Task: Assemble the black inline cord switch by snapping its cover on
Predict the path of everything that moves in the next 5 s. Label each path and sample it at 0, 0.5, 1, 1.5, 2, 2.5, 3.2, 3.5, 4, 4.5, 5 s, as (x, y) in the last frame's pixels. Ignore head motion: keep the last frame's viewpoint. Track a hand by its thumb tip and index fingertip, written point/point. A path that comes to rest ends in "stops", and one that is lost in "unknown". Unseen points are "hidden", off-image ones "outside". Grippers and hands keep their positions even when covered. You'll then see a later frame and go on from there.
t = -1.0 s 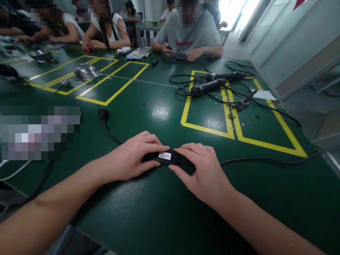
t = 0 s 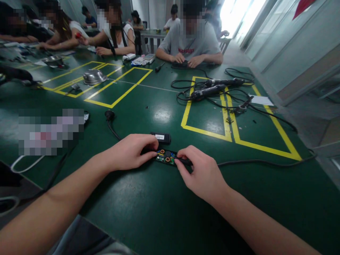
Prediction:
black switch cover with white label: (160, 138) (160, 138) (160, 138) (165, 145) (167, 154) (162, 134) (160, 135) (160, 135) (160, 135) (160, 135) (166, 151)
left hand: (155, 154)/(153, 155) (153, 152)/(154, 155) (155, 149)/(156, 150) (159, 151)/(164, 140) (161, 160)/(168, 150) (159, 141)/(157, 135) (154, 154)/(152, 155) (154, 152)/(153, 153) (152, 152)/(152, 155) (156, 145)/(158, 144) (160, 153)/(166, 143)
right hand: (178, 159)/(176, 161) (182, 158)/(178, 162) (182, 159)/(180, 163) (177, 163)/(177, 145) (173, 161)/(173, 154) (177, 160)/(178, 148) (179, 160)/(176, 161) (180, 158)/(177, 159) (181, 157)/(178, 163) (182, 157)/(178, 159) (177, 162)/(177, 144)

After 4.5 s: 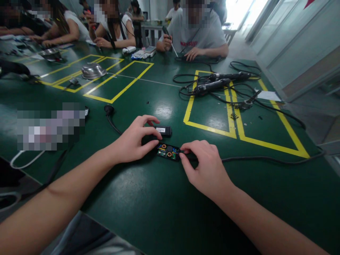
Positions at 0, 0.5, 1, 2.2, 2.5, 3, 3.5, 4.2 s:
black switch cover with white label: (161, 131) (167, 147) (169, 150) (162, 130) stops
left hand: (157, 141)/(159, 141) (161, 149)/(167, 140) (162, 156)/(169, 146) (156, 147)/(155, 147) (155, 147)/(155, 149) (155, 149)/(157, 148) (152, 146)/(157, 146) (156, 141)/(158, 143)
right hand: (184, 154)/(180, 155) (179, 159)/(179, 141) (175, 157)/(175, 150) (181, 156)/(179, 156) (180, 155)/(177, 155) (180, 154)/(178, 155) (185, 152)/(181, 154) (185, 153)/(182, 156)

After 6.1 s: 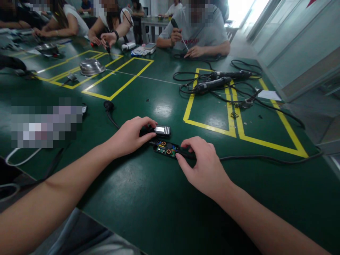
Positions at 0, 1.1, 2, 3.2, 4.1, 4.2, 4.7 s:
black switch cover with white label: (160, 130) (161, 131) (161, 131) (168, 149) stops
left hand: (155, 134)/(156, 130) (154, 145)/(155, 147) (154, 145)/(153, 149) (163, 155)/(171, 145) stops
right hand: (180, 154)/(180, 150) (183, 151)/(180, 155) (182, 151)/(180, 159) (174, 157)/(174, 148) stops

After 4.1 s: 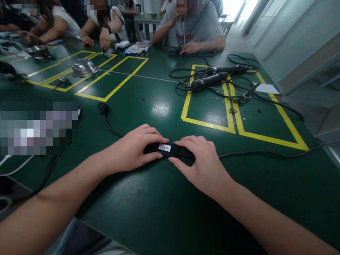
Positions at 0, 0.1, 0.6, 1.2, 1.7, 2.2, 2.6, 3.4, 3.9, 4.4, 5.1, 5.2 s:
black switch cover with white label: (166, 149) (166, 149) (166, 149) (165, 141) (156, 130) (156, 130) (156, 130) (162, 138) (166, 150) (165, 149) (156, 130) (155, 130)
left hand: (161, 155)/(168, 145) (161, 155)/(168, 145) (162, 155)/(168, 145) (161, 145)/(164, 128) (153, 143)/(152, 142) (152, 149)/(151, 150) (150, 148)/(152, 150) (158, 145)/(163, 131) (160, 156)/(170, 145) (161, 155)/(170, 145) (152, 135)/(151, 134) (153, 140)/(151, 140)
right hand: (172, 156)/(172, 147) (172, 155)/(172, 147) (172, 156)/(172, 147) (172, 156)/(174, 143) (180, 154)/(178, 156) (179, 153)/(176, 154) (181, 152)/(178, 157) (181, 157)/(178, 140) (175, 156)/(173, 148) (174, 156)/(173, 147) (178, 154)/(176, 155) (178, 154)/(175, 155)

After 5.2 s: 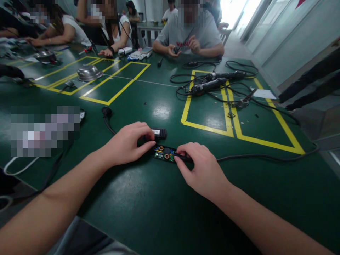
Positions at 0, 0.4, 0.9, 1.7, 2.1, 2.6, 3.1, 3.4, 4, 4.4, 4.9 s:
black switch cover with white label: (157, 133) (157, 133) (157, 133) (157, 133) (156, 133) (164, 143) (167, 152) (166, 152) (157, 133) stops
left hand: (154, 142)/(152, 143) (155, 151)/(152, 152) (150, 149)/(151, 151) (152, 148)/(154, 153) (150, 137)/(156, 129) (158, 148)/(164, 138) (160, 157)/(168, 147) (161, 157)/(168, 147) (152, 137)/(149, 139) (153, 151)/(152, 152) (151, 149)/(150, 149)
right hand: (178, 156)/(176, 158) (178, 156)/(175, 158) (183, 155)/(177, 156) (182, 155)/(179, 160) (182, 155)/(179, 159) (180, 162)/(178, 142) (172, 159)/(173, 151) (173, 158)/(173, 150) (181, 157)/(178, 158) (179, 156)/(177, 158) (184, 154)/(180, 157)

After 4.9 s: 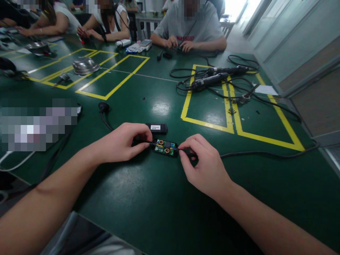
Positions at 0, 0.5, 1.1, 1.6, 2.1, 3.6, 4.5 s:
black switch cover with white label: (156, 128) (156, 128) (157, 128) (167, 138) (167, 146) (157, 126) (157, 126)
left hand: (150, 145)/(149, 146) (150, 143)/(150, 145) (152, 133)/(155, 131) (157, 140)/(166, 133) (159, 148)/(169, 144) (153, 145)/(152, 146) (150, 142)/(151, 146)
right hand: (183, 150)/(179, 153) (183, 150)/(179, 155) (183, 150)/(178, 149) (178, 155)/(177, 138) (174, 152)/(173, 144) (180, 151)/(176, 153) (182, 149)/(179, 154)

